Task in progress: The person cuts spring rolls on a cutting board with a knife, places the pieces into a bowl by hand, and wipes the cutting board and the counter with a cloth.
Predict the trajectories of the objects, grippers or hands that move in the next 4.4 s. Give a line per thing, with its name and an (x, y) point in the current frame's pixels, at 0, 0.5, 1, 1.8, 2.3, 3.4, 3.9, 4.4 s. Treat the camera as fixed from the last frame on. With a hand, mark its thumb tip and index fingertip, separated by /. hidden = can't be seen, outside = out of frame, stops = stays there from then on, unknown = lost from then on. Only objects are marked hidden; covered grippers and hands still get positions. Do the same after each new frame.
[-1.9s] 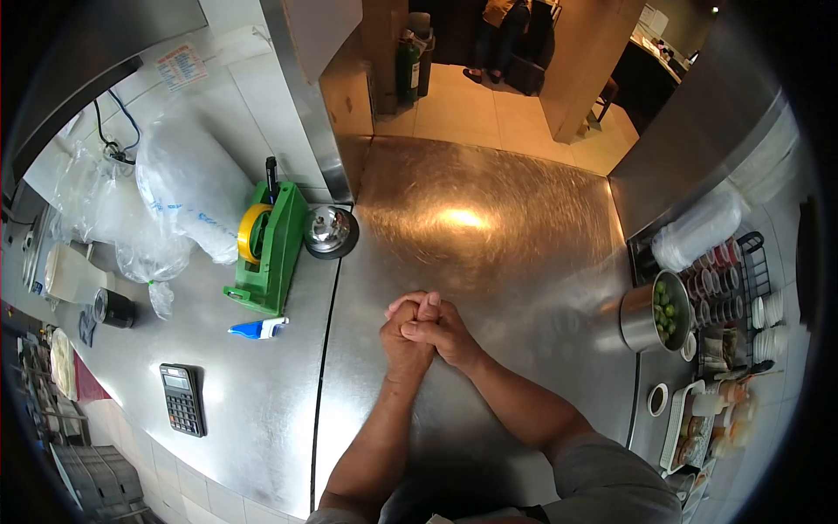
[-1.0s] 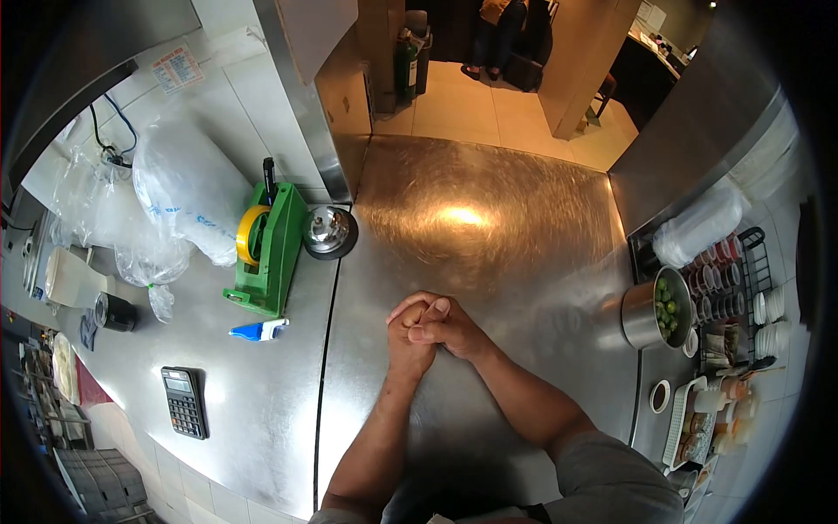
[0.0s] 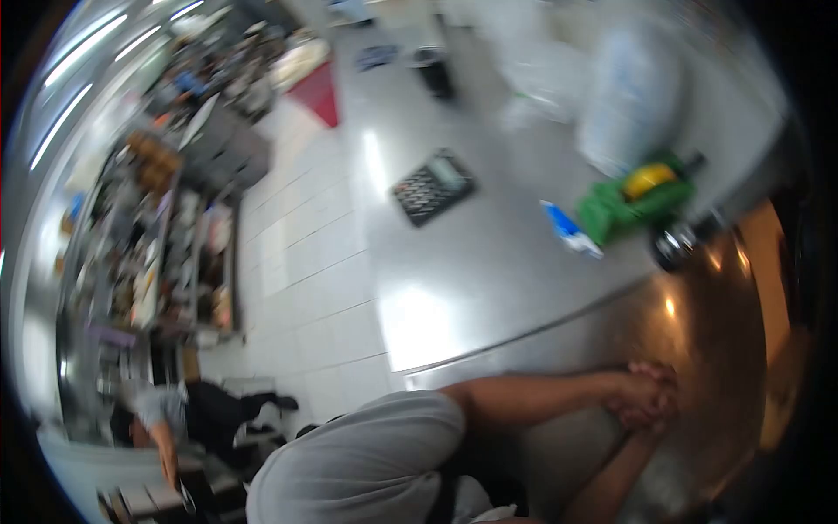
left hand: (645, 377)/(649, 383) (654, 368)/(661, 362) (683, 370)/(678, 395) (435, 413)/(440, 420) (314, 446)/(318, 444) (246, 370)/(244, 372) (179, 308)/(182, 310) (146, 267)/(146, 268)
right hand: (667, 378)/(660, 368) (660, 367)/(652, 361) (659, 360)/(648, 354) (650, 373)/(637, 372) (408, 367)/(415, 366) (239, 209)/(240, 213) (242, 250)/(247, 251) (195, 235)/(198, 236)

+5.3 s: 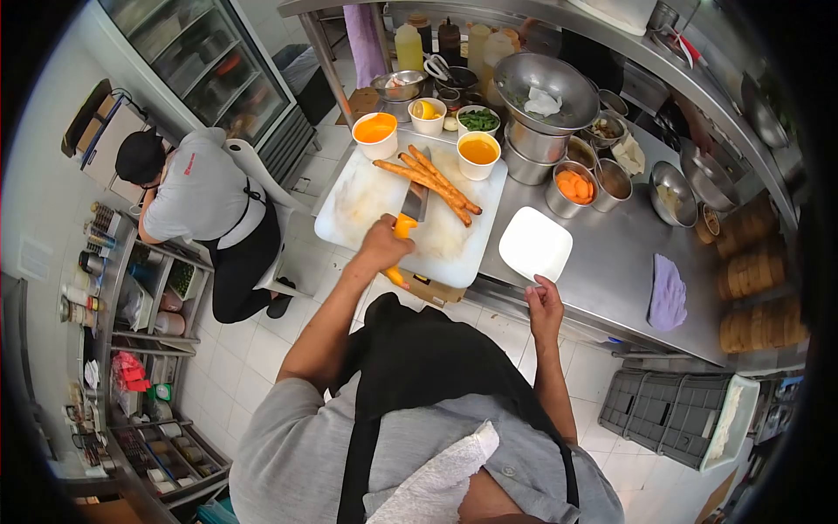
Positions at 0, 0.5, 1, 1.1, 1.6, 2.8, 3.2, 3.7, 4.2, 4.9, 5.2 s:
knife with yellow handle: (411, 210) (345, 218) (323, 219) (325, 218) (339, 216) (335, 211) (340, 217) (337, 212) stops
fried spring roll: (432, 183) (432, 183) (432, 183) (432, 183) (418, 188) (415, 194) (415, 198) (415, 198) (415, 198) (413, 194) (406, 205)
fried spring roll: (426, 182) (426, 182) (426, 182) (426, 182) (426, 182) (426, 182) (426, 182) (426, 182) (426, 182) (418, 185) (409, 196)
fried spring roll: (439, 177) (439, 177) (439, 177) (439, 177) (439, 177) (439, 177) (439, 177) (439, 177) (439, 177) (424, 175) (414, 186)
left hand: (409, 243)/(397, 226) (319, 255)/(325, 232) (296, 255)/(305, 237) (298, 250)/(306, 235) (317, 247)/(323, 232) (312, 252)/(313, 232) (315, 252)/(318, 237) (314, 245)/(314, 232) (311, 250)/(311, 232) stops
right hand: (528, 290)/(534, 278) (533, 278)/(539, 272) (496, 258)/(500, 255) (476, 248)/(481, 246) (407, 207)/(419, 204) (408, 190)/(445, 163) (557, 237)/(572, 243) (488, 263)/(496, 260) (450, 235)/(459, 232) (407, 199)/(433, 171) (399, 208)/(423, 178)

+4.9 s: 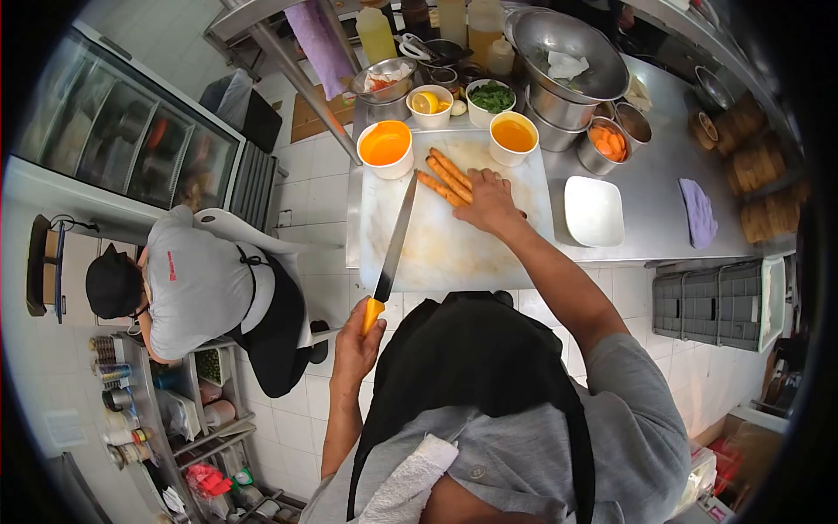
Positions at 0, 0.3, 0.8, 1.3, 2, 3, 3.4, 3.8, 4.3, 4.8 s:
knife with yellow handle: (390, 266) (387, 267) (400, 257) (413, 257) (415, 261) (466, 206) (472, 194) stops
fried spring roll: (458, 204) (459, 222) (466, 220) stops
fried spring roll: (463, 194) (462, 211) (468, 209) stops
fried spring roll: (465, 181) (464, 199) (471, 197) stops
paper cup of amber sauce: (512, 138) (512, 138) (512, 138) (512, 138) (460, 125) stops
purple cloth: (699, 215) (699, 215) (699, 215) (699, 215) (699, 215) (699, 215) (699, 215) (699, 215) (696, 203) (652, 221)
left hand: (382, 321)/(369, 299) (380, 321)/(368, 298) (389, 315)/(379, 291) (402, 316)/(392, 293) (403, 318)/(392, 290) (454, 248)/(451, 209) (462, 238)/(457, 200) stops
right hand: (458, 215)/(472, 172) (459, 230)/(469, 186) (551, 225)/(561, 208) (531, 144)/(531, 149) (472, 139)/(475, 147) (479, 221)/(481, 196) (479, 222)/(483, 198) (650, 194)/(656, 176) (688, 216)/(695, 213) (648, 218)/(653, 223)

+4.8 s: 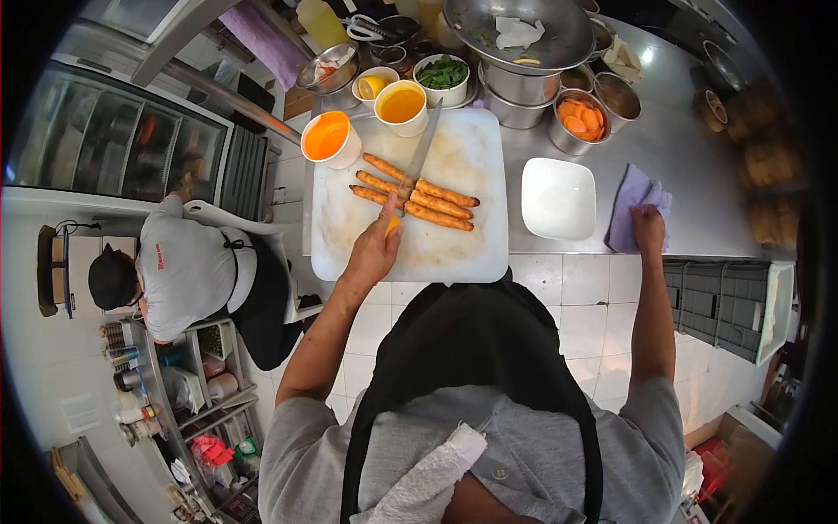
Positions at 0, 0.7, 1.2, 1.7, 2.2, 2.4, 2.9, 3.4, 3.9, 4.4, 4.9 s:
knife with yellow handle: (405, 191) (392, 214) (411, 247) (415, 250) (419, 253) (415, 253) (415, 250) (417, 251) (417, 251) (432, 219) (430, 213)
left hand: (399, 232)/(389, 192) (389, 257)/(378, 218) (403, 299)/(395, 258) (405, 304)/(398, 262) (408, 307)/(402, 265) (408, 307)/(400, 265) (407, 305)/(398, 264) (408, 308)/(401, 266) (407, 308)/(400, 266) (421, 279)/(416, 233) (425, 255)/(415, 214)
right hand: (634, 206)/(641, 212) (566, 210)/(577, 192) (469, 240)/(472, 200) (471, 236)/(475, 200) (474, 236)/(478, 203) (474, 236)/(478, 204) (474, 233)/(477, 203) (470, 231)/(474, 202) (452, 228)/(453, 198) (450, 218)/(453, 192) (478, 208)/(481, 169)

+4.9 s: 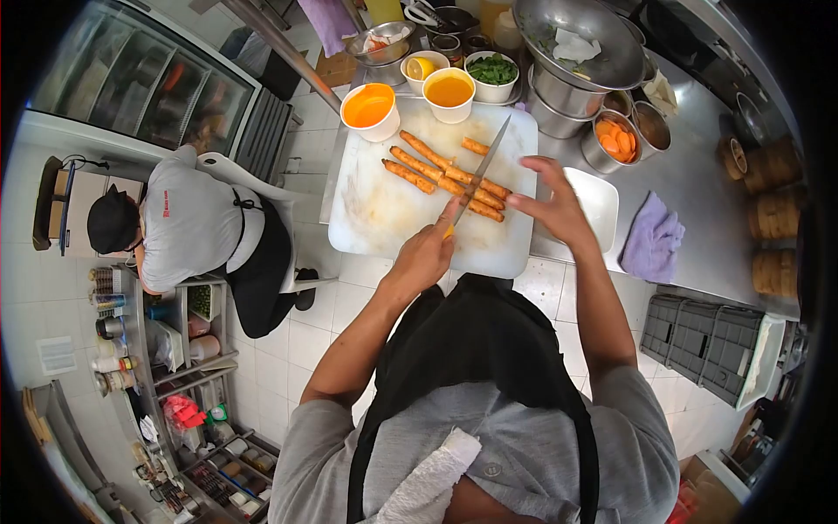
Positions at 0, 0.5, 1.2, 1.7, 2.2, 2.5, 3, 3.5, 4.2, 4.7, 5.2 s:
knife with yellow handle: (465, 199) (382, 203) (306, 179) (291, 183) (306, 189) (306, 190) (326, 191) (368, 174) (359, 177) (562, 194) (556, 178)
fried spring roll: (410, 177) (410, 177) (390, 167) (371, 167) (367, 164) (367, 164) (367, 164) (367, 164) hidden hidden hidden
fried spring roll: (418, 165) (418, 165) (398, 157) (388, 162) (388, 160) (388, 160) (388, 160) (388, 160) hidden hidden hidden
fried spring roll: (424, 151) (424, 151) (402, 139) (393, 152) (398, 152) (398, 152) (398, 152) (398, 152) hidden hidden hidden
white square bowl: (589, 210) (589, 210) (589, 210) (589, 210) (589, 210) (589, 210) (589, 210) (589, 210) (581, 208) (578, 212) (574, 217)
left hand: (452, 240)/(449, 197) (384, 273)/(367, 236) (316, 250)/(308, 217) (308, 242)/(308, 207) (321, 256)/(322, 213) (323, 258)/(319, 214) (333, 261)/(339, 218) (377, 224)/(380, 184) (347, 246)/(349, 206) (541, 258)/(528, 220) (534, 219)/(524, 199)
right hand: (514, 202)/(523, 165) (683, 301)/(706, 298) (402, 187)/(419, 135) (400, 188)/(419, 143) (426, 200)/(430, 162) (431, 197)/(437, 159) (408, 187)/(418, 159) (412, 182)/(422, 158) (587, 208)/(606, 204) (609, 235)/(617, 241) (602, 240)/(612, 245)

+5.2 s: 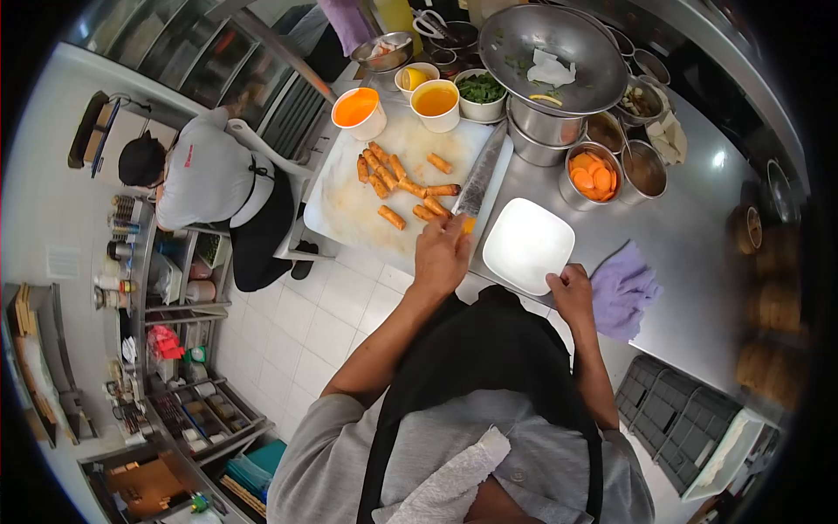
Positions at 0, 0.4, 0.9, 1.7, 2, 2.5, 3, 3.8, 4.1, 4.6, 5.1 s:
cut spring roll piece: (440, 164) (440, 164) (440, 164) (526, 237) stops
cut spring roll piece with dark tip: (444, 190) (449, 188) (531, 242) stops
cut spring roll piece: (436, 206) (436, 206) (436, 206) (436, 206) (436, 206) (442, 212) (486, 210) (538, 253) stops
cut spring roll piece: (427, 215) (427, 215) (427, 215) (427, 215) (427, 215) hidden hidden (432, 219) (435, 213) (509, 256) (510, 253)
left hand: (468, 236)/(462, 215) (442, 198)/(446, 186) (525, 238)/(525, 227) (530, 241)/(521, 228) (509, 215)/(513, 203) (443, 213)/(445, 209) (485, 211)/(488, 210) (422, 217)/(438, 206) (429, 218)/(443, 211) (498, 251)/(515, 247) (457, 215)/(474, 200)
right hand: (551, 276)/(562, 284) (537, 276)/(547, 294) (562, 273)/(573, 268) (525, 264)/(542, 243) (532, 262)/(550, 245) (571, 280)/(585, 273) (573, 291)/(586, 284) (534, 267)/(550, 244) (559, 274)/(575, 259) (557, 286)/(573, 272) (572, 286)/(585, 275)

